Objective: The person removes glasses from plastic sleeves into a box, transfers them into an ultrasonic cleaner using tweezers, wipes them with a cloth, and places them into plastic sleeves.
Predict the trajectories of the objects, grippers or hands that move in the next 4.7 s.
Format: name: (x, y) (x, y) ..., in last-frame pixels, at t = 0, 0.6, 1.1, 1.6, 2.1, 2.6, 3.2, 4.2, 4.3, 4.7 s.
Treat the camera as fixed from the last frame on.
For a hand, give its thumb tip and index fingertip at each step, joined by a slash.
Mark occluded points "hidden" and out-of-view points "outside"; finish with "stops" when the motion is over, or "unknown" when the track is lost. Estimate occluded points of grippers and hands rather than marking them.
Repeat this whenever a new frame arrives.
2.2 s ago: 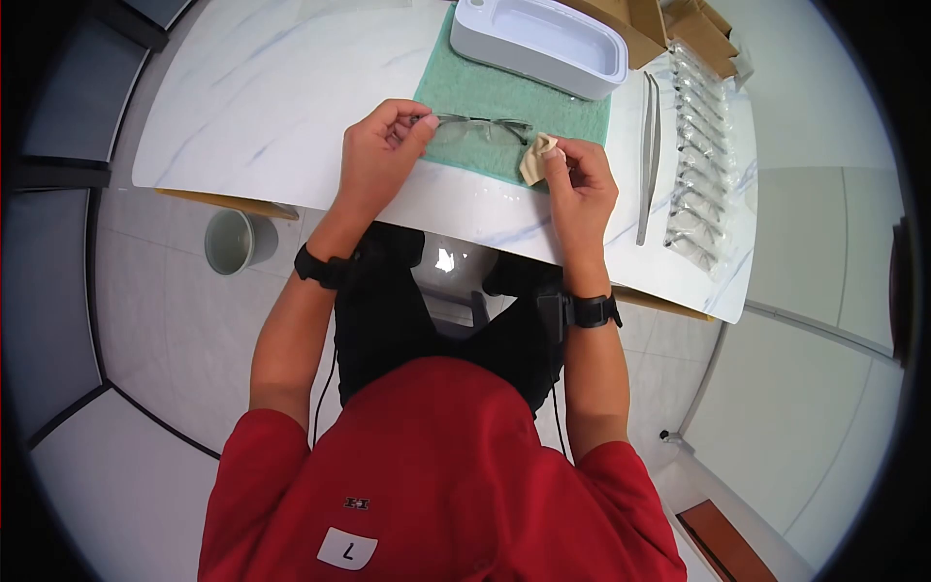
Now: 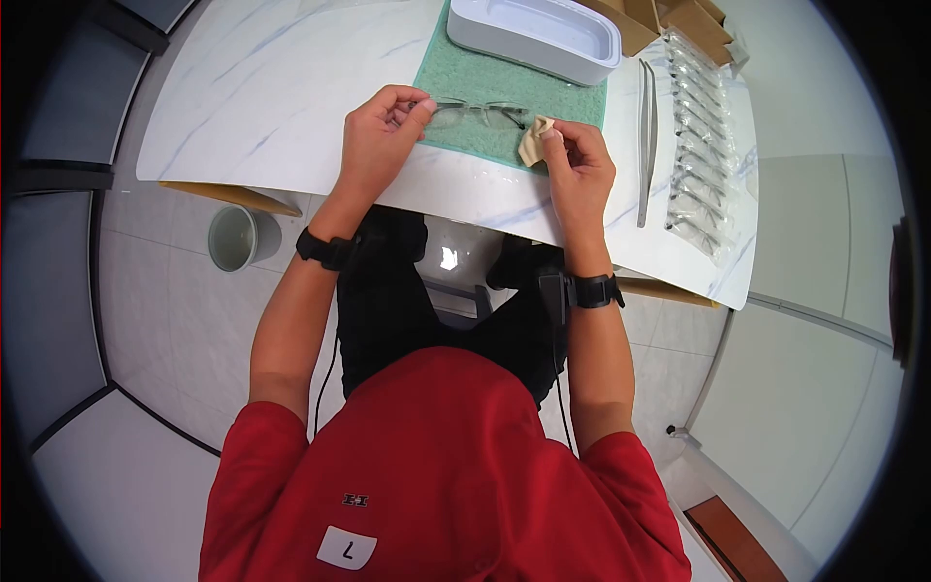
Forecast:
beige wiping cloth: (534, 141) (533, 140) (533, 140) (533, 139) (531, 140) (531, 138) (532, 137) (547, 124) stops

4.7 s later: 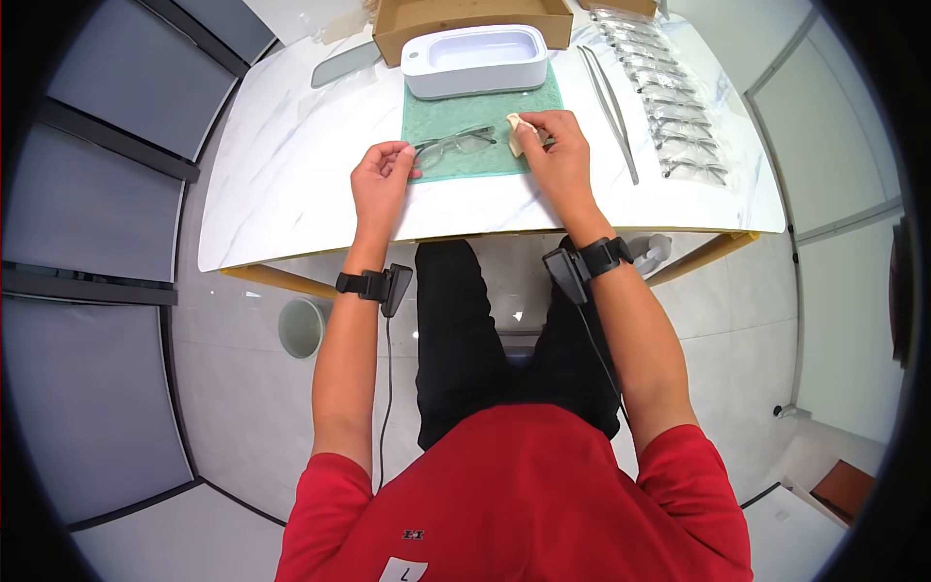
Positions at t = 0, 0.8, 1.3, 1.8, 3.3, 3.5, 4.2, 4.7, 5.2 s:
thin-framed eyeglasses: (451, 144) (451, 145) (445, 147) (447, 147) (468, 143) (466, 143) (461, 149) (425, 173) (442, 194)
clear plastic sleeve: (346, 89) (346, 89) (346, 89) (346, 89) (354, 81) (348, 88) (361, 131) (374, 157) (393, 174)
left hand: (410, 150)/(409, 147) (408, 153)/(408, 147) (402, 151)/(405, 145) (401, 150)/(407, 142) (381, 98)/(360, 103) (375, 102)/(359, 103) (379, 155)/(377, 163) (391, 164)/(388, 171) (434, 195)/(429, 195)
right hand: (522, 130)/(523, 122) (515, 140)/(514, 127) (493, 151)/(490, 122) (503, 147)/(502, 136) (509, 141)/(510, 137) (509, 142)/(508, 136) (504, 152)/(505, 146) (472, 198)/(476, 191) (457, 206)/(460, 201)

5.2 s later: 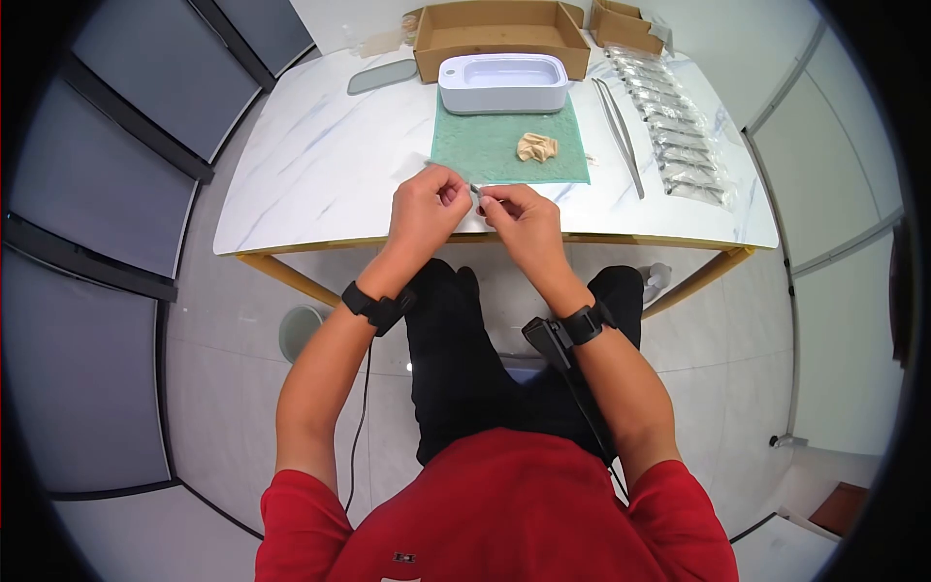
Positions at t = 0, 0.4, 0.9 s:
thin-framed eyeglasses: (471, 191) (488, 199) (539, 184)
clear plastic sleeve: (425, 173) (482, 199) (540, 183)
left hand: (465, 191)/(459, 191) (506, 204)/(502, 205) (579, 214)/(578, 208)
right hand: (485, 202)/(487, 199) (506, 198)/(516, 188) (587, 191)/(575, 183)

